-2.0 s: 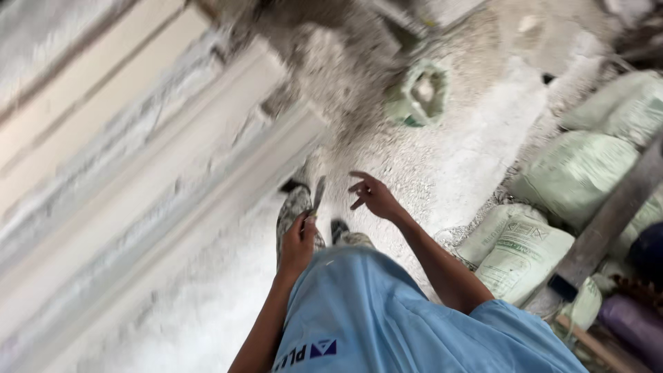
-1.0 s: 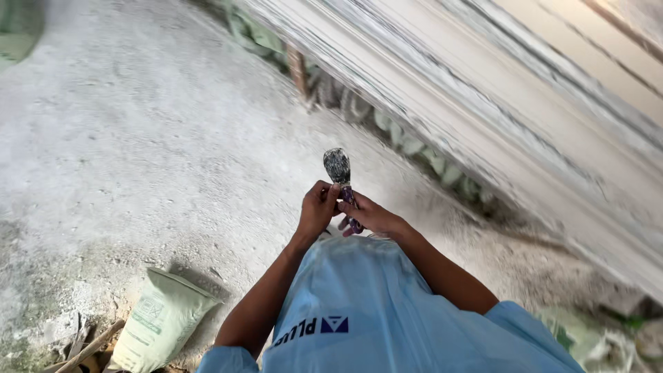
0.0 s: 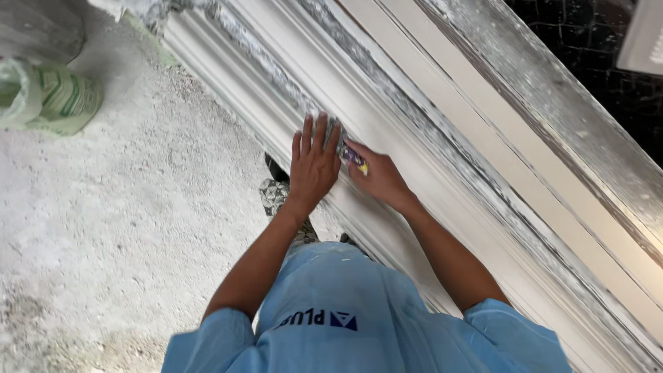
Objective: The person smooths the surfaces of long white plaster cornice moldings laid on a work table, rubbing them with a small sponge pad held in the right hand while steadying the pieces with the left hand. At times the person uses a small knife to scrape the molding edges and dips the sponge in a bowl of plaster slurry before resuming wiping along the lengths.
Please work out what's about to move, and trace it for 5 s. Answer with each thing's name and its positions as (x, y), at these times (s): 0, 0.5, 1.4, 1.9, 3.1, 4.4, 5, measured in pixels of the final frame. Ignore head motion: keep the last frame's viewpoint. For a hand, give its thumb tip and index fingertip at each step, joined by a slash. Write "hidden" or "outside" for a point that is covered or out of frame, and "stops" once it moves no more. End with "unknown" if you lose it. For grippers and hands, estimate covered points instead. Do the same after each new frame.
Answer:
putty knife with purple and yellow handle: (344, 150) (369, 23) outside outside outside outside (352, 30)
left hand: (336, 157)/(335, 125) (366, 23)/outside outside outside outside outside (355, 39)/(372, 53)
right hand: (349, 166)/(347, 137) (367, 31)/(375, 20) outside outside outside (424, 121)/(462, 138) (422, 123)/(460, 136)

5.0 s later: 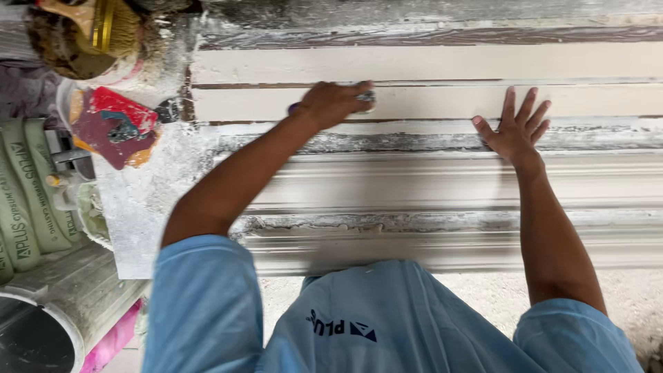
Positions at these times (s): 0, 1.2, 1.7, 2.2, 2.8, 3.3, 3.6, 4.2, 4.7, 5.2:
putty knife with purple and yellow handle: (336, 103) (286, 98) (322, 89) (339, 91) (385, 91) (423, 88) (454, 84) (453, 94) (487, 89) (521, 86)
left hand: (348, 108)/(371, 103) (304, 103)/(328, 102) (333, 94)/(358, 94) (343, 99)/(374, 89) (404, 94)/(424, 94) (437, 90)/(460, 92) (465, 83)/(486, 86) (471, 101)/(489, 93) (506, 95)/(519, 92) (530, 90)/(547, 93)
right hand: (473, 119)/(514, 87) (466, 126)/(504, 94) (459, 122)/(495, 89) (530, 109)/(562, 76) (556, 106)/(591, 75) (550, 109)/(583, 78) (545, 111)/(571, 78) (643, 103)/outside (648, 107)/outside (650, 110)/outside

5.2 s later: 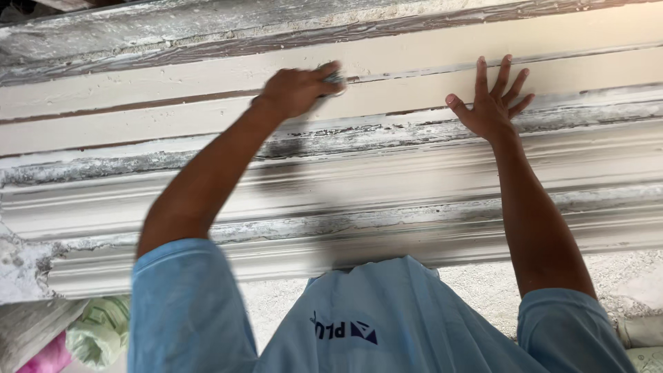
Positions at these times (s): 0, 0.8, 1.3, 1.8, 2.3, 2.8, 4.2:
putty knife with purple and yellow handle: (307, 90) (315, 97) (337, 89) (409, 76) (406, 76) (430, 79) (436, 73)
left hand: (316, 93)/(338, 93) (337, 99)/(351, 100) (353, 94)/(368, 91) (416, 79)/(436, 80) (405, 86)/(433, 81) (443, 80)/(466, 83) (451, 71)/(470, 77)
right hand: (446, 100)/(482, 60) (442, 102)/(475, 63) (436, 102)/(469, 63) (430, 108)/(461, 65) (570, 86)/(610, 42) stops

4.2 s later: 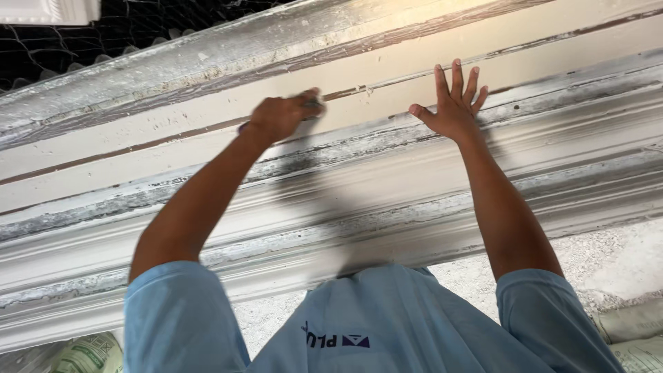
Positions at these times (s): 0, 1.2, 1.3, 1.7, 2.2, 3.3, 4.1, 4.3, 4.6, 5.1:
putty knife with purple and yellow handle: (287, 115) (419, 84) (416, 85) (413, 73) (472, 69) (435, 77) (543, 51) (487, 64) (567, 41) (605, 25)
left hand: (298, 111)/(321, 113) (433, 80)/(458, 81) (423, 83)/(450, 85) (421, 73)/(446, 75) (478, 71)/(503, 70) (454, 71)/(476, 70) (567, 48)/(583, 45) (501, 62)/(526, 61) (583, 39)/(609, 34) (625, 24)/(644, 25)
right hand: (409, 111)/(439, 69) (512, 84)/(550, 41) (513, 85)/(552, 41) (512, 82)/(551, 37) (504, 85)/(542, 37) (622, 54)/outside (615, 59)/(654, 10) (612, 57)/(651, 10) (621, 65)/(655, 11) outside

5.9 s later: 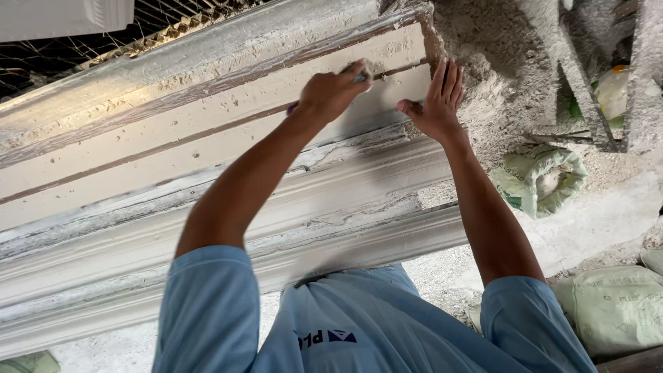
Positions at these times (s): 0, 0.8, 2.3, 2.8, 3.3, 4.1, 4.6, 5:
putty knife with purple and yellow handle: (336, 89) (384, 77) (209, 343) outside outside outside outside outside
left hand: (354, 95)/(369, 86) (402, 81)/(409, 68) (212, 342)/(193, 329) outside outside outside outside outside
right hand: (391, 102)/(445, 52) (392, 102)/(452, 47) (207, 304)/(213, 298) (145, 353)/(143, 347) (34, 352)/(41, 344) outside outside outside

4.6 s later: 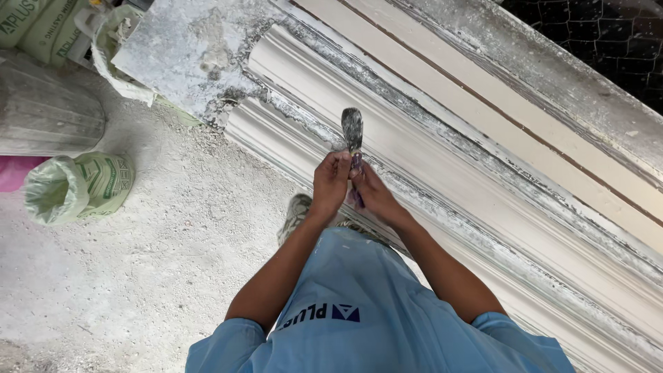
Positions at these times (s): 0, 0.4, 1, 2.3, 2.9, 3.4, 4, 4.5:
putty knife with purple and yellow handle: (354, 152) (370, 125) (337, 68) (308, 63) (330, 67) (328, 62) (318, 54) (299, 43)
left hand: (348, 158)/(352, 158) (307, 106)/(301, 94) (342, 81)/(336, 50) (312, 69)/(309, 52) (323, 75)/(322, 56) (322, 71)/(320, 48) (324, 71)/(317, 42) (297, 53)/(297, 29)
right hand: (356, 173)/(350, 163) (368, 140)/(370, 138) (339, 81)/(345, 63) (314, 72)/(316, 53) (326, 68)/(328, 55) (325, 63)/(328, 49) (319, 60)/(323, 47) (299, 49)/(302, 35)

